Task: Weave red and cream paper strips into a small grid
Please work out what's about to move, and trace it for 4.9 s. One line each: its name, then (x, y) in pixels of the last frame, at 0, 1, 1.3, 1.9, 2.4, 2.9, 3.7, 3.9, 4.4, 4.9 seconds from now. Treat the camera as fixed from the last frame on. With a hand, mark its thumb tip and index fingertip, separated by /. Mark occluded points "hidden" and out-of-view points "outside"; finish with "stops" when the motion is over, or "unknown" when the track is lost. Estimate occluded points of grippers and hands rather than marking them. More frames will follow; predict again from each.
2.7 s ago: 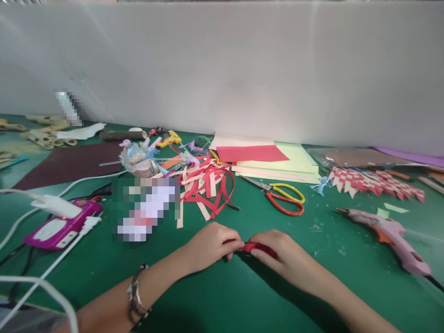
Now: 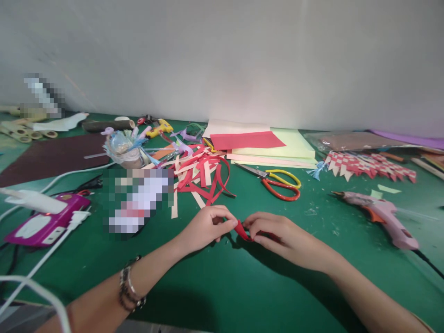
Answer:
folded red paper strip: (241, 231) (244, 234) (246, 240) (248, 231) (245, 231) (246, 230) (247, 213) (248, 201) (252, 199) (259, 238)
left hand: (241, 222)/(233, 233) (240, 224)/(237, 232) (239, 223)/(238, 230) (239, 221)/(245, 227) (238, 225)/(246, 217) (238, 227)/(235, 244) (224, 209)/(221, 221) (219, 200)/(217, 212) (219, 200)/(218, 209) (262, 242)/(266, 259)
right hand: (256, 237)/(255, 249) (253, 230)/(253, 236) (249, 245)/(251, 250) (252, 233)/(261, 242) (251, 231)/(256, 243) (252, 232)/(254, 240) (267, 218)/(269, 227) (275, 202)/(275, 207) (286, 194)/(283, 201) (268, 236)/(269, 253)

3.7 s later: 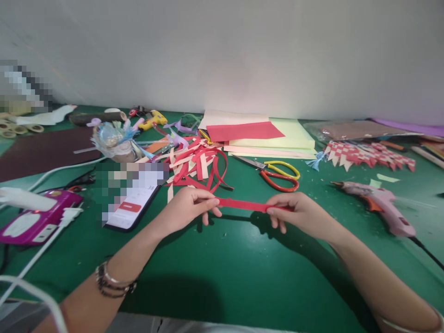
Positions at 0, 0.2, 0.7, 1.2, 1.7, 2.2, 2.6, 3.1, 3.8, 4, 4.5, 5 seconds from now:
folded red paper strip: (244, 205) (245, 194) (248, 192) (256, 230) (243, 217) (239, 218) stops
curled red paper strip: (223, 170) (223, 170) (223, 170) (223, 170) (223, 170) (223, 170) (220, 175) (231, 148) (258, 132) (254, 144) (314, 104) (221, 177)
left hand: (221, 202)/(217, 214) (215, 194)/(214, 205) (215, 194)/(215, 202) (260, 235)/(264, 251) (234, 235)/(232, 258) (218, 280)/(224, 295) (217, 268)/(230, 284) (220, 177)/(225, 170) (212, 156)/(226, 160) (204, 160)/(210, 160) (197, 154)/(202, 154) (197, 150)/(215, 155)
right hand: (265, 211)/(267, 219) (273, 194)/(273, 199) (285, 185)/(281, 192) (266, 229)/(267, 246) (254, 196)/(263, 205) (242, 182)/(238, 176) (220, 168)/(216, 171) (242, 152)/(236, 155) (274, 141)/(273, 151) (272, 142)/(271, 148) (332, 110)/(336, 114) (237, 184)/(245, 187)

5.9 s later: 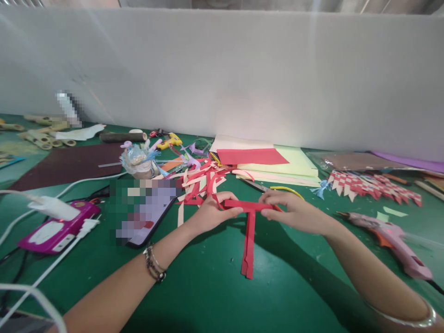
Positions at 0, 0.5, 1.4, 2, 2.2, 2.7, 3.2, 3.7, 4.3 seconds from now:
curled red paper strip: (247, 206) (246, 207) (256, 205) (260, 212) (249, 223) (251, 213) (251, 212) (249, 213) (247, 212)
left hand: (243, 209)/(237, 213) (238, 204)/(238, 190) (237, 196)/(237, 194) (243, 205)/(242, 199) (254, 217)/(253, 207) (245, 196)/(248, 215) (250, 214)/(245, 215) (242, 207)/(248, 202) (243, 202)/(248, 201)
right hand: (261, 212)/(271, 221) (256, 213)/(268, 228) (267, 212)/(273, 228) (271, 223)/(275, 238) (256, 234)/(263, 247) (257, 224)/(269, 237) (256, 217)/(267, 229) (256, 217)/(268, 231) (255, 213)/(267, 227)

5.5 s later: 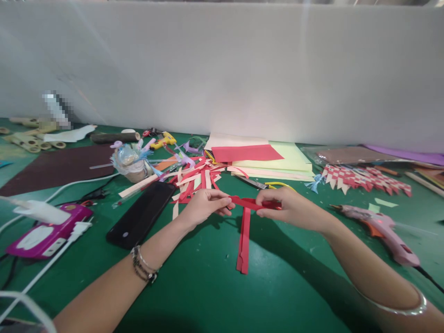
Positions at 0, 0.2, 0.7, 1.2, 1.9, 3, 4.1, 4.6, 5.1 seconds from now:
curled red paper strip: (248, 203) (248, 201) (247, 191) (246, 185) (248, 181) (242, 202) (244, 197) (248, 188) (248, 186)
left hand: (234, 200)/(231, 203) (232, 198)/(230, 202) (223, 189)/(222, 192) (220, 186)/(222, 191) (221, 184)/(221, 190) (237, 201)/(239, 204) (231, 195)/(231, 204) (222, 184)/(220, 194) (220, 183)/(220, 191)
right hand: (257, 212)/(263, 214) (262, 211)/(263, 206) (273, 198)/(270, 204) (278, 184)/(273, 187) (283, 178)/(271, 181) (251, 203)/(250, 213) (257, 201)/(262, 215) (278, 191)/(286, 203) (279, 186)/(286, 200)

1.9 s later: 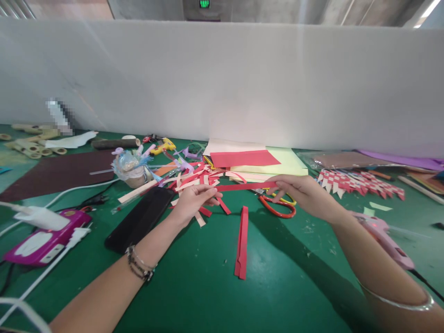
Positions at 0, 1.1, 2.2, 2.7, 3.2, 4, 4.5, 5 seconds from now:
curled red paper strip: (246, 186) (240, 207) (241, 202) (246, 193) (246, 191) (248, 190) (244, 201) (244, 197)
left hand: (219, 189)/(219, 195) (234, 205)/(237, 208) (229, 200)/(229, 209) (220, 190)/(219, 199) (218, 188)/(218, 196) (217, 187)/(215, 196) (218, 188)/(215, 197) (219, 191)/(214, 201)
right hand: (278, 184)/(267, 186) (248, 208)/(248, 217) (254, 205)/(259, 219) (274, 196)/(282, 208) (275, 191)/(282, 204) (280, 191)/(288, 208) (275, 196)/(261, 192) (282, 204)/(266, 217)

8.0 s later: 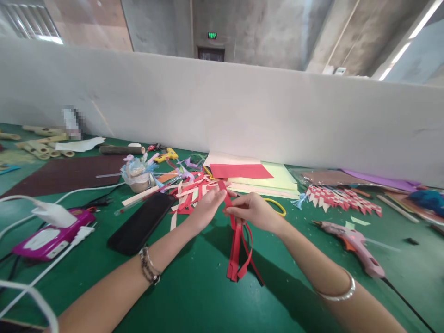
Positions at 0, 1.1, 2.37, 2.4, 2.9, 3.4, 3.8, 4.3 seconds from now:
long red paper strip: (227, 201) (260, 242) (246, 244) (245, 242) (245, 250) (244, 247) (243, 239) (248, 237)
left hand: (226, 189)/(232, 189) (248, 268)/(239, 301) (237, 259)/(246, 245) (238, 260)/(247, 246) (250, 260)/(245, 216) (261, 256)/(254, 241) (247, 249)/(246, 235) (240, 244)/(240, 265)
right hand: (225, 211)/(230, 222) (282, 208)/(285, 220) (257, 230)/(246, 208) (255, 232)/(244, 208) (258, 247)/(243, 247) (253, 234)/(245, 241) (260, 232)/(252, 235) (267, 220)/(257, 224)

